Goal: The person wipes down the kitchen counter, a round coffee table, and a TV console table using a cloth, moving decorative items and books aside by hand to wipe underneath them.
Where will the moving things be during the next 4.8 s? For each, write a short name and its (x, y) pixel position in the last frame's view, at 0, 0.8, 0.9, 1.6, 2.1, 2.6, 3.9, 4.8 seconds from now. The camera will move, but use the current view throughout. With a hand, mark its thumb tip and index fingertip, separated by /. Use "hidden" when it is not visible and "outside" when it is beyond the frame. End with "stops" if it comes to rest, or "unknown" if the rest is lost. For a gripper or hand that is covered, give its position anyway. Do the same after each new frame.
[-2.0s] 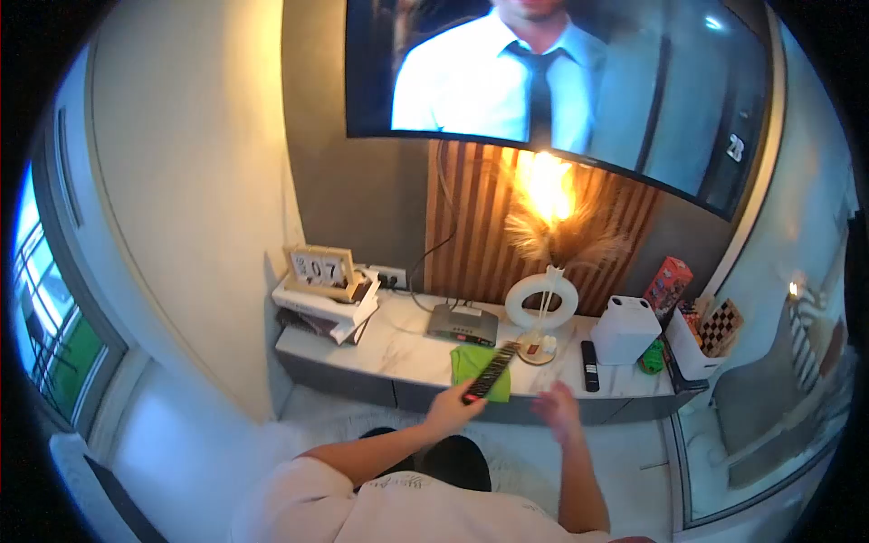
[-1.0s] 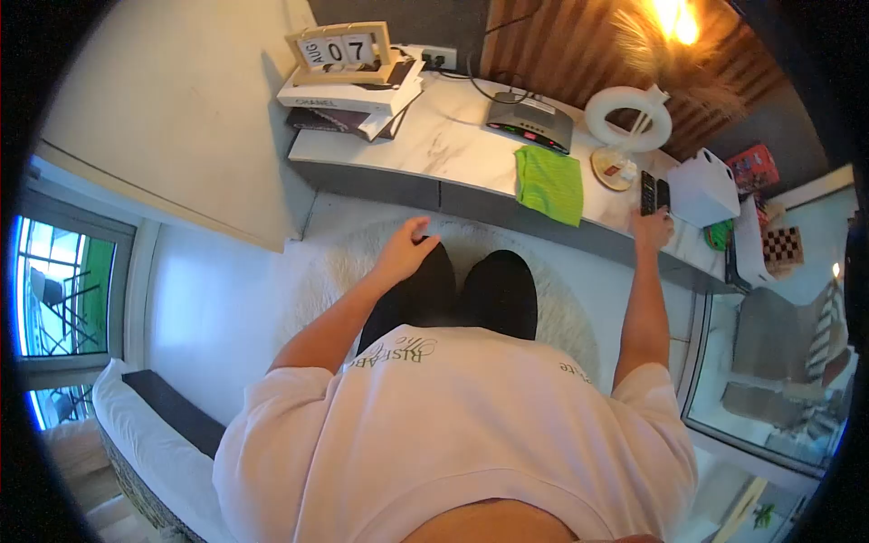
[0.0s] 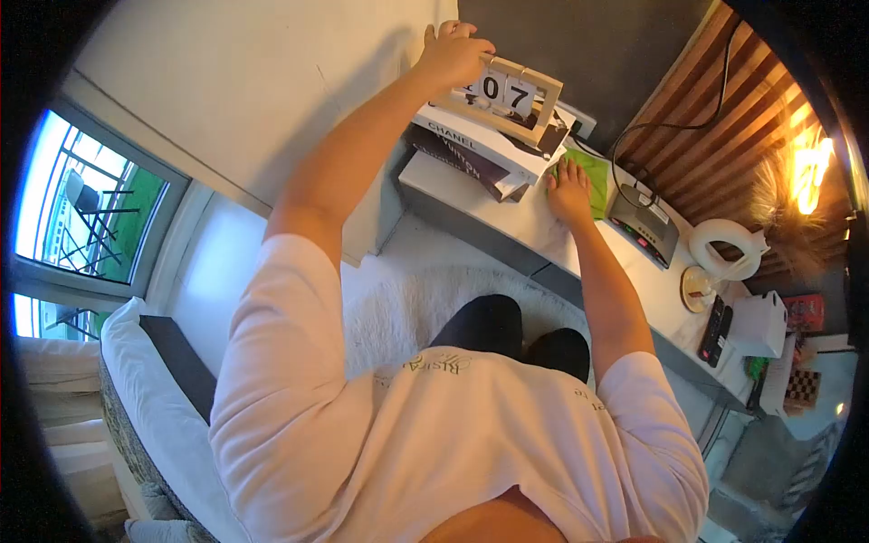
green cleaning cloth: (584, 182) (568, 222) (568, 222) (568, 222) (568, 222) (568, 222) (430, 176) (391, 140)
wooden flip calendar: (500, 95) (585, 221) (599, 245) (489, 316) (390, 306) (384, 309) (381, 317) (381, 317)
white Chanel book: (489, 134) (489, 134) (489, 134) (489, 134) (489, 134) (495, 127) (465, 157) (474, 149)
left hand: (479, 63)/(489, 48) (580, 181)/(583, 159) (600, 212)/(601, 192) (461, 295)/(463, 285) (372, 307)/(372, 299) (369, 315)/(359, 300) (415, 205)/(428, 187) (436, 216)/(435, 172)
right hand: (550, 178)/(563, 159) (620, 299)/(629, 279) (635, 308)/(648, 291) (599, 258)/(608, 245) (531, 157)/(542, 165) (557, 158)/(553, 167) (454, 209)/(449, 181) (384, 165)/(390, 134)

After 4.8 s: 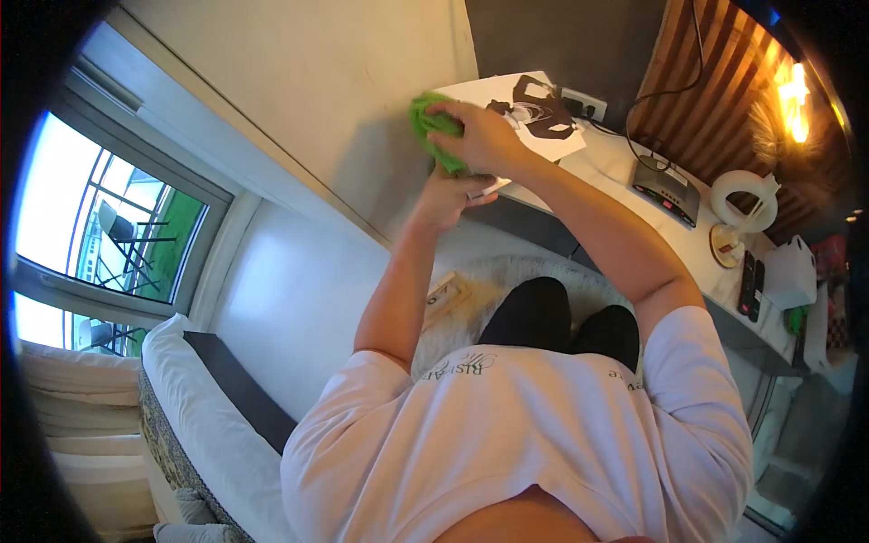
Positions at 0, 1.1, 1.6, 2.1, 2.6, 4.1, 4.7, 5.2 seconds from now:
green cleaning cloth: (434, 128) (491, 108) (692, 217) (639, 226) (601, 170) hidden (632, 205) (608, 182)
white Chanel book: (508, 122) (485, 155) (581, 302) (573, 282) (561, 292) (523, 99) (508, 140) (487, 190)
brown Louis Vuitton book: (515, 126) (515, 126) (515, 126) (515, 126) (515, 126) (515, 126) (511, 177) (491, 233)
dark Christian Dior book: (494, 156) (494, 156) (494, 156) (494, 156) (494, 156) (494, 156) (491, 187) (459, 233)
left hand: (484, 180)/(477, 147) (444, 212)/(423, 167) (511, 299)/(526, 282) (530, 274)/(538, 273) (505, 275)/(516, 275) (447, 109)/(439, 111) (450, 176)/(445, 181) (431, 214)/(443, 215)
right hand: (437, 136)/(438, 114) (499, 136)/(497, 116) (711, 200)/(702, 192) (658, 204)/(647, 200) (619, 149)/(611, 148) (574, 103)/(585, 116) (572, 154)/(568, 159) (603, 203)/(603, 186)

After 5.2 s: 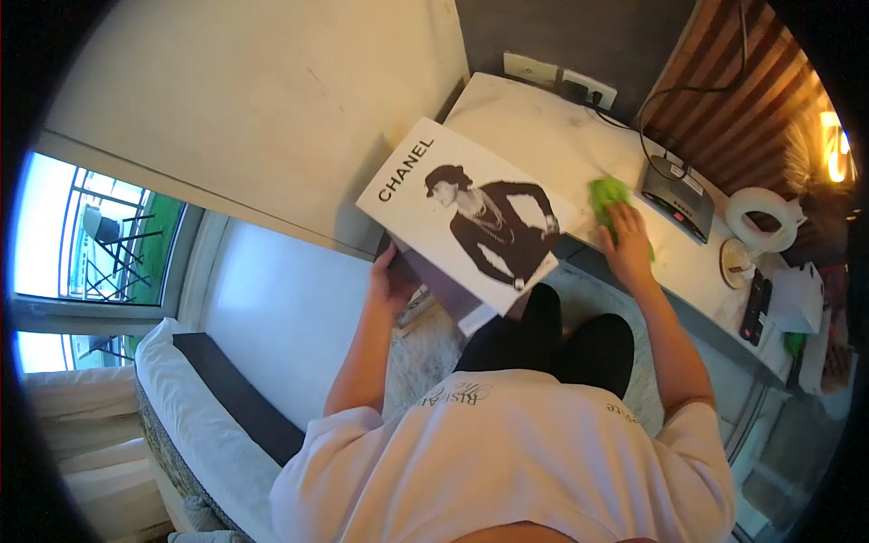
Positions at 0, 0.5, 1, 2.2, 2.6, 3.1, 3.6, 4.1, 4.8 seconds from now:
green cleaning cloth: (612, 206) (474, 77) (534, 88) (531, 70) (479, 78) (594, 145) (621, 233) (617, 279) (617, 238)
white Chanel book: (462, 210) (466, 238) (463, 239) (467, 235) (467, 235) (470, 232) (500, 113) (516, 97) (519, 84)
brown Louis Vuitton book: (455, 292) (438, 295) (443, 306) (434, 307) (433, 307) (448, 316) (484, 195) (496, 161) (496, 156)
dark Christian Dior book: (421, 281) hidden hidden hidden hidden (420, 307) (469, 236) (471, 200) (477, 192)
left hand: (393, 244)/(410, 240) (389, 267)/(405, 262) (389, 268)/(405, 262) (387, 263)/(405, 259) (386, 262)/(401, 255) (387, 255)/(403, 248) (420, 159)/(438, 160) (444, 131)/(451, 137) (425, 103)/(427, 99)
right hand: (602, 230)/(606, 209) (469, 91)/(462, 79) (533, 104)/(532, 86) (524, 79)/(531, 74) (482, 92)/(480, 79) (593, 158)/(598, 141) (613, 243)/(621, 222) (504, 222)/(584, 186) (581, 241)/(598, 211)

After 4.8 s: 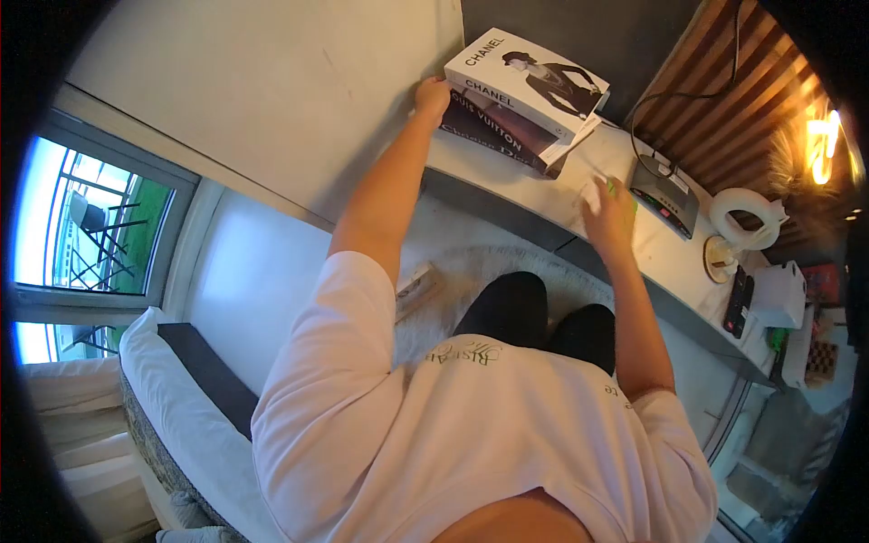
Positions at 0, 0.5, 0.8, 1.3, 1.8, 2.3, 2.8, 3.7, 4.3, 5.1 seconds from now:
green cleaning cloth: (618, 194) (550, 140) (492, 105) (454, 91) (490, 121) (622, 210) (622, 210) (540, 160) (464, 96) (630, 193)
left hand: (448, 82)/(448, 80) (454, 90)/(449, 84) (453, 87)/(450, 83) (454, 73)/(455, 83) (475, 85)/(471, 94) (465, 86)/(464, 92) (459, 89)/(454, 91) (442, 107)/(443, 105) (437, 116)/(443, 112) (445, 117)/(443, 112)
right hand: (586, 201)/(600, 176) (554, 158)/(555, 139) (491, 124)/(495, 117) (442, 116)/(445, 107) (492, 157)/(492, 150) (576, 185)/(592, 166) (554, 163)/(571, 156) (562, 188)/(556, 164) (447, 118)/(447, 110) (559, 160)/(569, 126)

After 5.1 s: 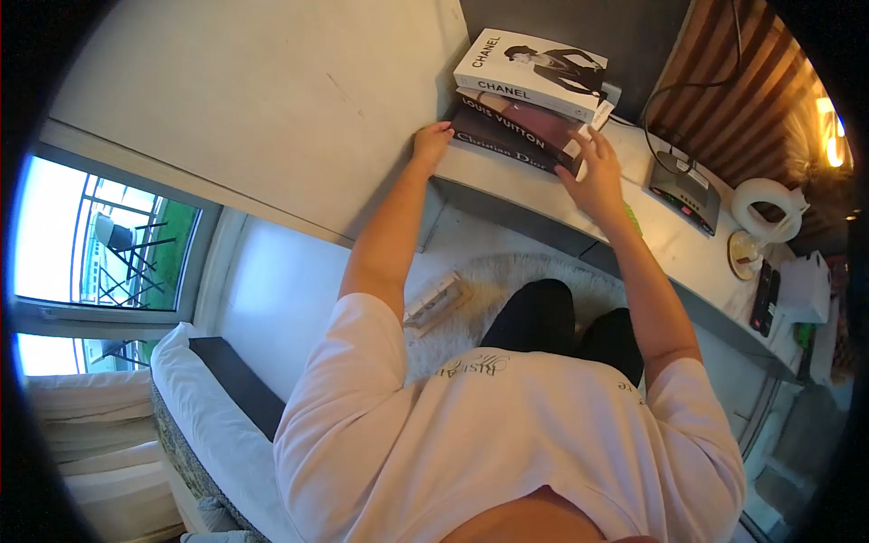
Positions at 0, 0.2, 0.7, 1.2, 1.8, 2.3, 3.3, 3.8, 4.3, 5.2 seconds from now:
green cleaning cloth: (630, 217) (630, 217) (630, 217) (630, 217) (630, 217) (630, 217) (602, 213) (565, 63) (460, 38) (746, 246)
left hand: (454, 130)/(451, 124) (454, 126)/(451, 118) (450, 124)/(449, 99) (450, 120)/(447, 98) (455, 111)/(459, 90) (451, 110)/(460, 93) (461, 88)/(446, 90) (488, 94)/(452, 89) (490, 93)/(458, 87) (582, 128)/(568, 105)
right hand: (569, 169)/(576, 132) (564, 163)/(563, 134) (571, 170)/(565, 141) (574, 166)/(571, 138) (590, 127)/(593, 114) (588, 148)/(596, 130) (611, 204)/(611, 190) (573, 80)/(582, 60) (477, 66)/(465, 58) (722, 242)/(726, 229)

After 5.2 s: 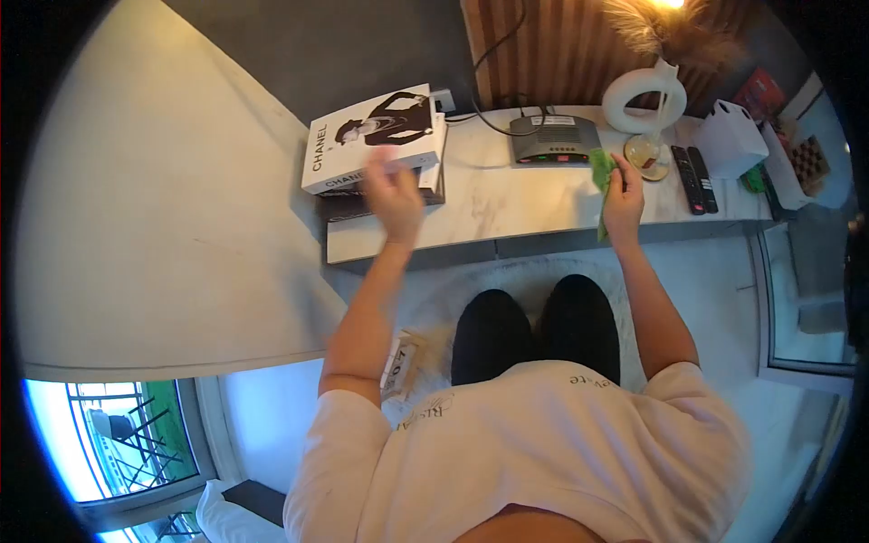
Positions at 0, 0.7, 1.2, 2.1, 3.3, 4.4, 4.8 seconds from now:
green cleaning cloth: (602, 179) (652, 160) (618, 123) (492, 111) (676, 211) (468, 320) (537, 272)
gray set-top box: (554, 140) (565, 129) (573, 103) (565, 111) (559, 137) stops
left hand: (408, 164)/(386, 152) (540, 118)/(540, 131) (539, 87)/(541, 98) (540, 101)/(546, 111) (523, 185)/(510, 175) (391, 387)/(384, 382) (390, 380)/(382, 372)
right hand: (609, 171)/(608, 155) (595, 186)/(608, 162) (551, 124)/(559, 110) (475, 148)/(470, 134) (601, 213)/(615, 188) (522, 202)/(511, 184) (569, 202)/(571, 176)

